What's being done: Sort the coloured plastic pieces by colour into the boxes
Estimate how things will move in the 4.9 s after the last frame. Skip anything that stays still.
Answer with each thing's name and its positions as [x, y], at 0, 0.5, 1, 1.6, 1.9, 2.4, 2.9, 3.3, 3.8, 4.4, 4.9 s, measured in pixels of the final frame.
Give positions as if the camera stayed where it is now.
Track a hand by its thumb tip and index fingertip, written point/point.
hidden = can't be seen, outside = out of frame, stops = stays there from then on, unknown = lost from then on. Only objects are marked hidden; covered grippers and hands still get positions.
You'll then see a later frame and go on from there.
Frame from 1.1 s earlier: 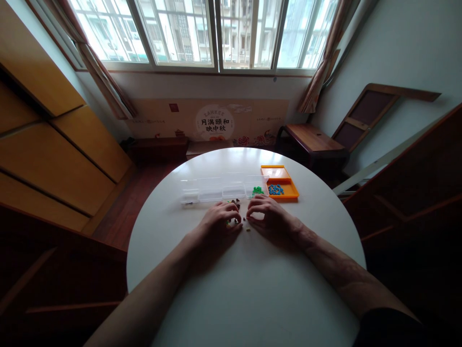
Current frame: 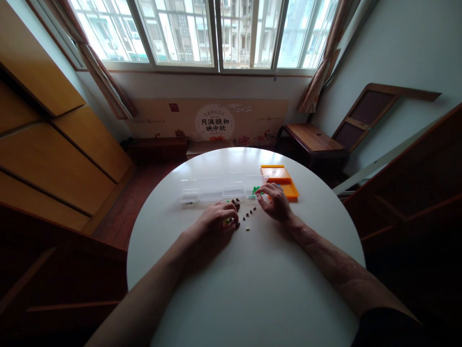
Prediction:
small green plastic piece: hidden [239, 210] [242, 211] [256, 190] hidden hidden hidden hidden hidden hidden hidden
small green plastic piece: hidden hidden hidden hidden hidden hidden [233, 211] [242, 211] [247, 203] [256, 190] hidden
left hand: [236, 224]/[236, 224] [239, 212]/[238, 213] [239, 213]/[239, 213] [220, 215]/[224, 213] [226, 217]/[228, 214] [223, 214]/[227, 214] [231, 213]/[231, 213] [242, 212]/[241, 214] [236, 210]/[236, 211] [219, 216]/[221, 214] [219, 215]/[219, 215]
right hand: [259, 195]/[257, 196] [245, 218]/[244, 215] [247, 213]/[244, 214] [260, 191]/[256, 189] [258, 194]/[255, 193] [257, 196]/[255, 196] [246, 214]/[243, 211] [243, 220]/[243, 214] [249, 205]/[248, 204] [259, 194]/[258, 194] [258, 194]/[257, 196]

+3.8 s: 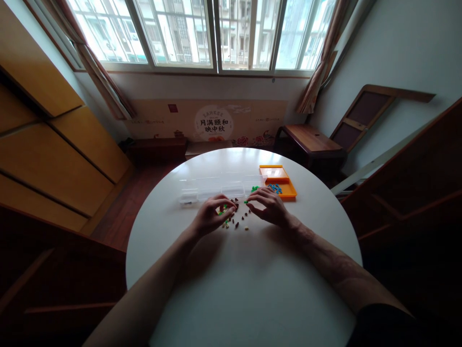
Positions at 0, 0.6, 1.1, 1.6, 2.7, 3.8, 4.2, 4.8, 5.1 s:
small green plastic piece: [246, 202] [255, 190] hidden hidden hidden hidden hidden hidden hidden
small green plastic piece: hidden hidden hidden [221, 210] [240, 211] [254, 190] hidden hidden hidden
small green plastic piece: hidden hidden hidden hidden hidden hidden hidden [223, 211] [237, 212]
left hand: [235, 209]/[236, 210] [219, 216]/[220, 213] [218, 215]/[218, 214] [221, 212]/[221, 213] [239, 214]/[236, 213] [218, 214]/[220, 211] [215, 214]/[216, 212] [222, 211]/[221, 211] [236, 215]/[235, 215]
right hand: [248, 204]/[247, 204] [258, 193]/[257, 194] [257, 194]/[256, 196] [257, 195]/[255, 196] [243, 214]/[242, 213] [256, 195]/[255, 195] [256, 195]/[255, 196] [253, 199]/[251, 200] [243, 216]/[242, 215]

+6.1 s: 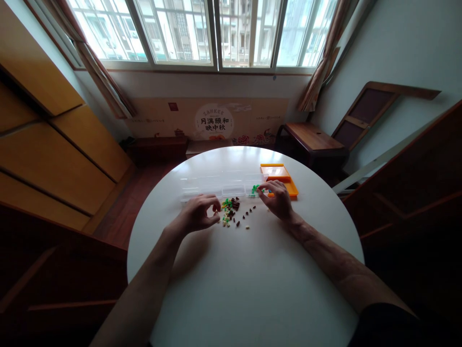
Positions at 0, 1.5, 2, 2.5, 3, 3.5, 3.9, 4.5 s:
small green plastic piece: hidden [229, 204] [242, 209] [252, 193] [255, 188] hidden hidden hidden
small green plastic piece: hidden hidden hidden hidden hidden [232, 209] [242, 207] [253, 191]
left hand: [214, 214]/[218, 213] [227, 206]/[227, 207] [241, 212]/[238, 211] [230, 208]/[230, 209] [224, 223]/[227, 222] [233, 211]/[231, 212] [244, 209]/[241, 211] [231, 200]/[230, 204]
right hand: [258, 190]/[259, 192] [250, 202]/[248, 203] [244, 212]/[244, 212] [254, 194]/[253, 196] [258, 191]/[258, 192] [252, 199]/[250, 200] [244, 211]/[243, 210] [255, 193]/[254, 194]

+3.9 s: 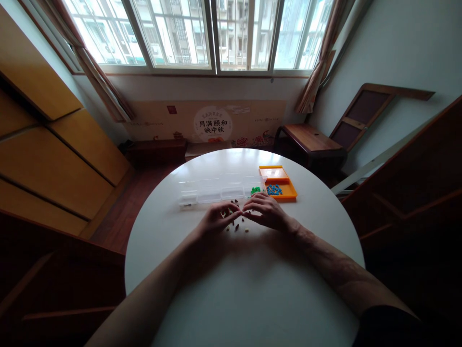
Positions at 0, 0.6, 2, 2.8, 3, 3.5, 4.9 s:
small green plastic piece: [242, 211] [252, 195] hidden hidden hidden hidden hidden
left hand: [243, 214]/[240, 215] [230, 205]/[230, 209] [227, 212]/[228, 212] [234, 212]/[232, 213] [231, 212]/[233, 213] [231, 212]/[231, 213] [242, 212]/[236, 207]
right hand: [244, 216]/[243, 215] [254, 196]/[254, 198] [256, 197]/[254, 198] [255, 198]/[253, 200] [255, 198]/[253, 200] [255, 199]/[253, 201] [244, 216]/[243, 213]

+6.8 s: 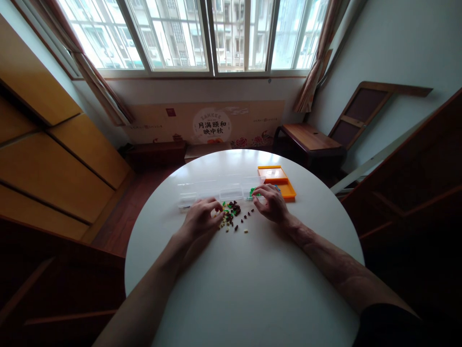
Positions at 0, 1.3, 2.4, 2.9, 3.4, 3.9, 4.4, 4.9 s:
small green plastic piece: hidden [240, 212] [252, 193] hidden hidden hidden hidden hidden
small green plastic piece: hidden hidden hidden [235, 208] [240, 212] [241, 211] [257, 190] hidden
left hand: [223, 212]/[221, 214] [239, 216]/[236, 215] [223, 205]/[222, 208] [234, 210]/[234, 212] [237, 214]/[237, 214] [235, 213]/[236, 213] [223, 212]/[227, 211] [226, 214]/[230, 216]
right hand: [255, 197]/[253, 198] [244, 215]/[242, 215] [255, 197]/[253, 196] [244, 214]/[241, 212] [242, 215]/[242, 214] [244, 213]/[242, 213] [258, 192]/[257, 191] [256, 196]/[254, 196]

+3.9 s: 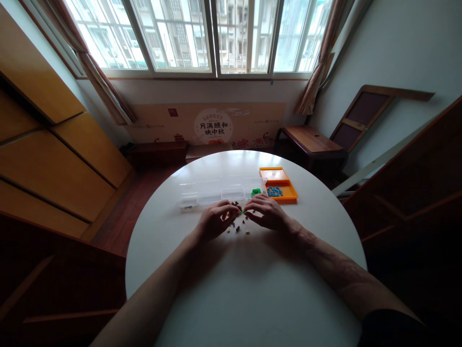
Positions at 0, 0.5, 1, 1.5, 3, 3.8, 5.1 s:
small green plastic piece: [243, 212] [259, 192] hidden hidden hidden hidden hidden
small green plastic piece: hidden hidden hidden hidden hidden [237, 211] [257, 192]
left hand: [237, 214]/[238, 214] [225, 213]/[228, 212] [228, 215]/[232, 216] [230, 216]/[232, 217] [230, 222]/[232, 221] [235, 212]/[235, 214] [237, 223]/[240, 223]
right hand: [246, 214]/[244, 214] [260, 193]/[259, 192] [258, 197]/[256, 197] [257, 198]/[255, 198] [256, 199]/[254, 200] [246, 214]/[244, 213] [259, 194]/[259, 195]

